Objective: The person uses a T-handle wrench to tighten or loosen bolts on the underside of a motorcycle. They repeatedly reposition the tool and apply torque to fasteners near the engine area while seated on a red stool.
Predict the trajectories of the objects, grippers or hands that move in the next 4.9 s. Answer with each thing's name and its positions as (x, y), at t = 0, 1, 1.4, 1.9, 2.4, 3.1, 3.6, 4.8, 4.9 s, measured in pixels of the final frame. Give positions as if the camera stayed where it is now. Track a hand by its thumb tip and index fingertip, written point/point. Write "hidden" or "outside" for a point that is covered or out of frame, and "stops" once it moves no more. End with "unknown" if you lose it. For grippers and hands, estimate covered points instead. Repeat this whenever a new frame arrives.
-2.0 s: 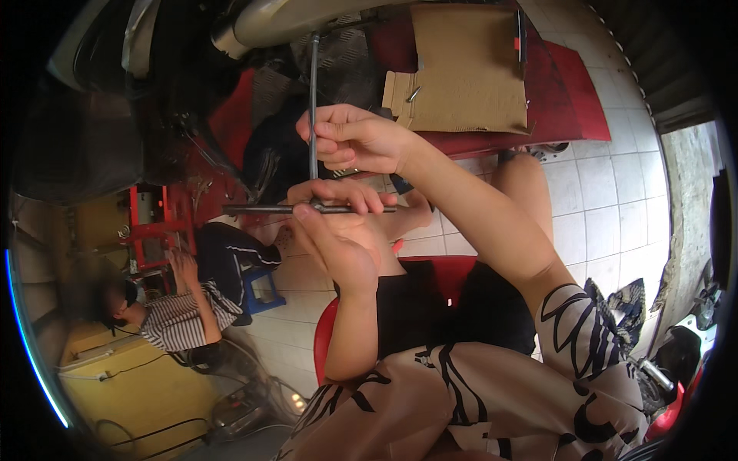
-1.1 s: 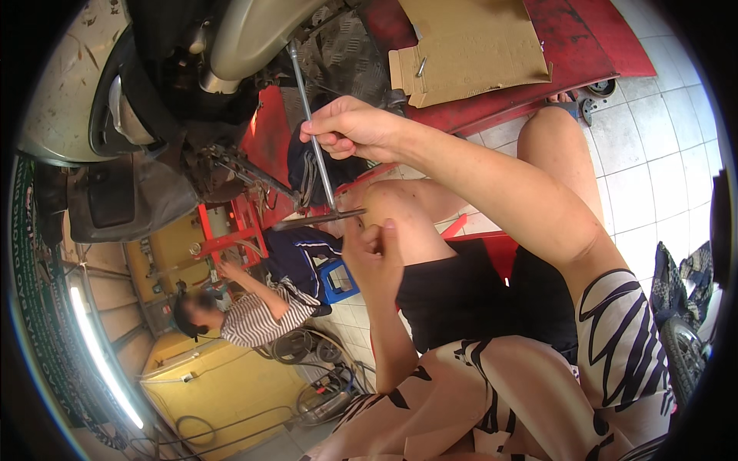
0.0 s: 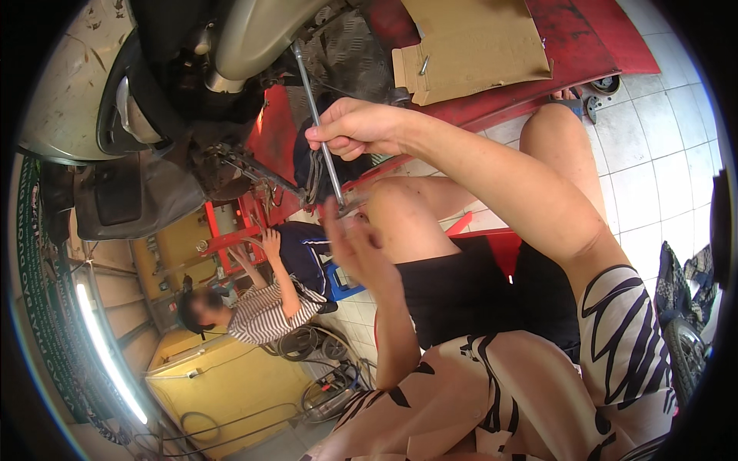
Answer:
metal T-handle wrench: (324, 144) (329, 142) (332, 140) (325, 143) (328, 143) (332, 138) (338, 136) (448, 97) (472, 76)
left hand: (348, 218)/(332, 198) (417, 228)/(377, 197) (370, 235)/(331, 210) (363, 207)/(388, 182) (434, 224)/(401, 192) (381, 231)/(326, 209) (374, 233)/(318, 208) (294, 44)/(288, 40) (294, 48)/(288, 44)
right hand: (306, 135)/(318, 150) (306, 110)/(313, 124) (307, 103)/(313, 117) (303, 135)/(322, 152) (307, 125)/(320, 144) (309, 116)/(316, 129) (309, 104)/(315, 116) (407, 67)/(424, 74) (427, 50)/(448, 59)

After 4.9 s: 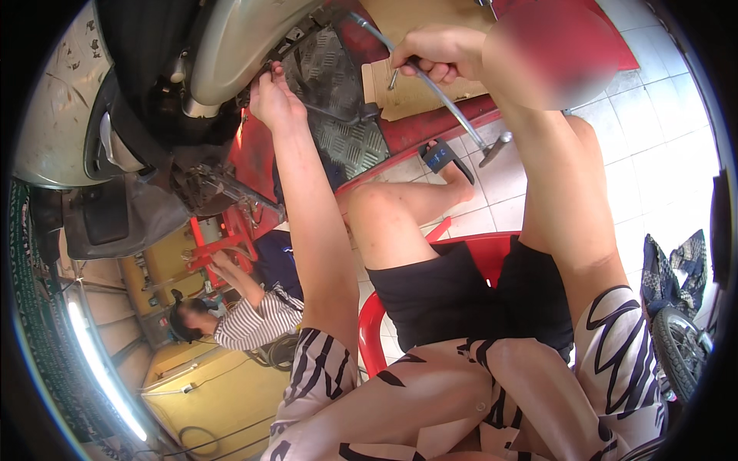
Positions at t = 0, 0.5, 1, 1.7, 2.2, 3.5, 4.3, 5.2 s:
metal T-handle wrench: (436, 89) (432, 85) (432, 86) (429, 89) hidden (413, 90) (329, 122) (334, 127)
small silver bolt: hidden (274, 65) (270, 63) (273, 64) (272, 64) (391, 101) (417, 52) (417, 52)
left hand: (267, 67)/(261, 63) (269, 63)/(270, 63) (272, 63)/(275, 66) (268, 62)/(270, 65) (271, 63)/(274, 67) (400, 101)/(396, 97) (371, 196)/(359, 202) (325, 209)/(382, 200)

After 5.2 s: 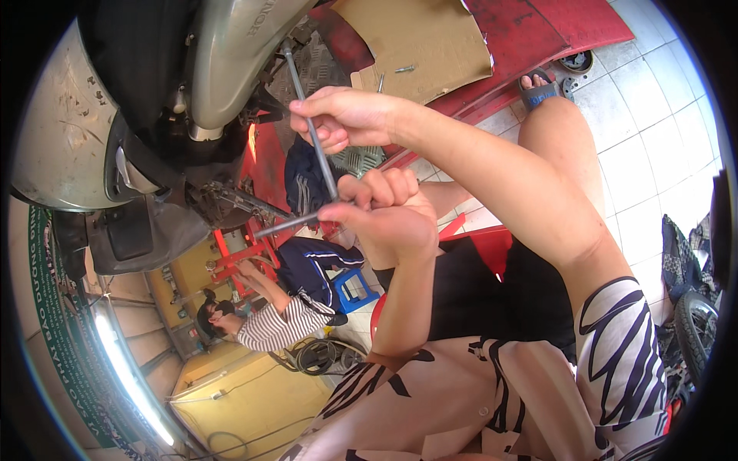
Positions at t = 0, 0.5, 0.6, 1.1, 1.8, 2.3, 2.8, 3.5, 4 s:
metal T-handle wrench: (316, 141) (335, 147) (334, 145) (330, 134) (344, 119) (321, 132) (332, 136) (308, 147) (315, 144)
left hand: (311, 215)/(367, 203) (365, 223)/(394, 198) (360, 221)/(389, 196) (348, 209)/(383, 188) (385, 209)/(361, 185) (336, 216)/(373, 203) (380, 205)/(378, 189) (339, 215)/(360, 198) (336, 231)/(322, 198)
right hand: (289, 106)/(307, 132) (326, 144)/(334, 159) (322, 140)/(331, 155) (312, 124)/(328, 139) (321, 108)/(342, 116) (309, 108)/(324, 130) (306, 119)/(315, 134) (308, 152)/(307, 162) (311, 145)/(324, 157)

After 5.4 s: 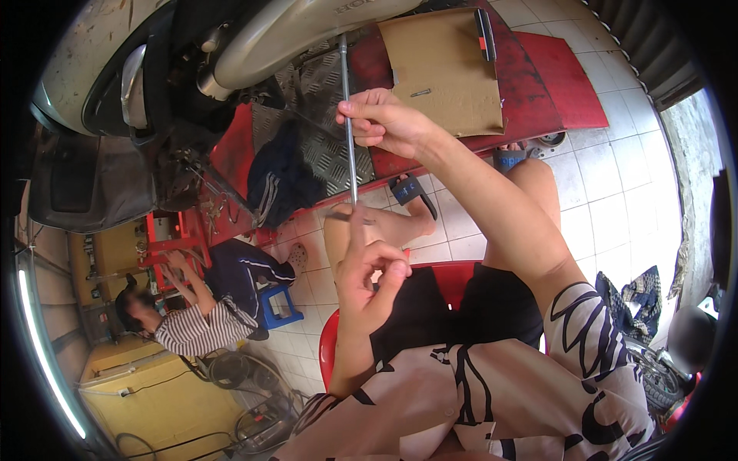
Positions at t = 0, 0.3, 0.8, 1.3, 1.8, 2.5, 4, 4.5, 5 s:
metal T-handle wrench: (349, 138) (346, 138) (342, 139) (352, 139) (351, 139) (335, 141) (401, 127) (485, 112) (490, 105)
small silver bolt: hidden hidden hidden hidden hidden hidden hidden (347, 42) (392, 89)
left hand: (394, 255)/(363, 205) (342, 223)/(327, 200) (361, 239)/(359, 194) (420, 252)/(403, 199) (429, 240)/(406, 200) (326, 224)/(318, 208) (302, 208)/(300, 184) (341, 33)/(340, 32) (394, 91)/(392, 91)
right hand: (341, 104)/(341, 122) (338, 114)/(336, 128) (336, 145)/(337, 158) (339, 119)/(344, 136) (339, 106)/(341, 127) (335, 154)/(336, 166) (368, 89)/(387, 112) (451, 75)/(475, 101) (461, 59)/(480, 86)

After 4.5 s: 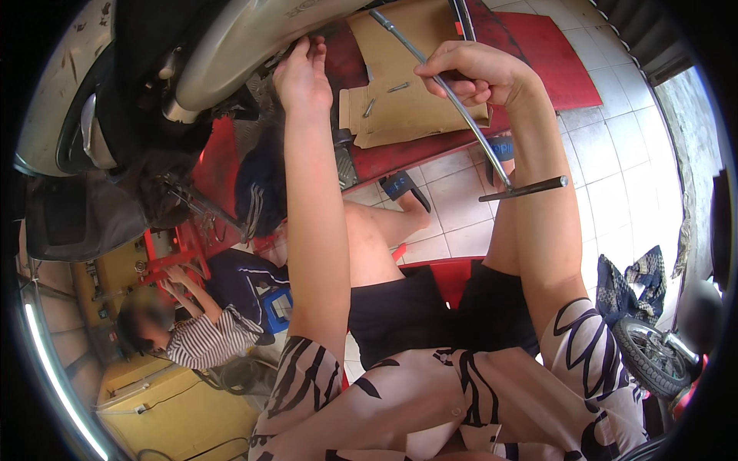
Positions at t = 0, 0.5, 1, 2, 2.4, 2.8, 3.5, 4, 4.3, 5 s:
metal T-handle wrench: (459, 106) (465, 98) (459, 94) (455, 96) (449, 89) (425, 92) (418, 101) (425, 101) (447, 89) (423, 99)
small silver bolt: (311, 44) (365, 87) (398, 105) (403, 107) stops
left hand: (302, 37)/(301, 36) (366, 89)/(364, 90) (400, 115)/(393, 104) (520, 166)/(494, 187) (438, 162)/(493, 143) (449, 192)/(448, 181) (449, 218)/(405, 179) (485, 188)/(491, 183) (443, 206)/(399, 163) (495, 229)/(469, 175)
right hand: (418, 69)/(447, 94) (427, 50)/(452, 78) (420, 44)/(445, 75) (429, 55)/(421, 92) (443, 73)/(428, 94) (421, 66)/(425, 93) (401, 73)/(399, 94) (412, 89)/(418, 117) (433, 63)/(439, 90) (407, 62)/(407, 87)

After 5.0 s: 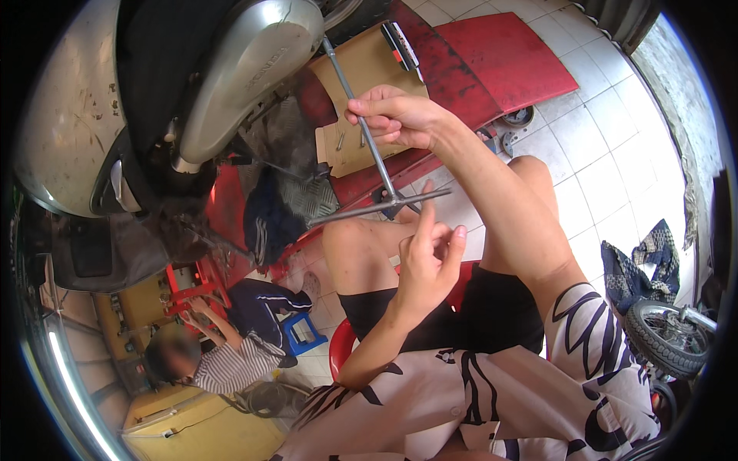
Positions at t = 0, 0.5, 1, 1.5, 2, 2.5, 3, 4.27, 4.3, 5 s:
metal T-handle wrench: (367, 131) (371, 129) (374, 126) (372, 129) (369, 129) (362, 131) (364, 130) (368, 137) (370, 137) (454, 96)
left hand: (452, 232)/(420, 187) (465, 224)/(434, 173) (468, 220)/(425, 166) (437, 192)/(451, 226) (381, 217)/(342, 183) (414, 223)/(361, 178) (435, 234)/(378, 173) (424, 234)/(397, 196) (434, 235)/(418, 198) (326, 45)/(334, 45)
right hand: (349, 103)/(353, 124) (351, 90)/(351, 111) (353, 84)/(352, 102) (350, 93)/(352, 112) (356, 107)/(352, 131) (349, 89)/(341, 134) (352, 77)/(342, 127) (349, 76)/(345, 120) (348, 75)/(345, 120) (409, 53)/(434, 78)

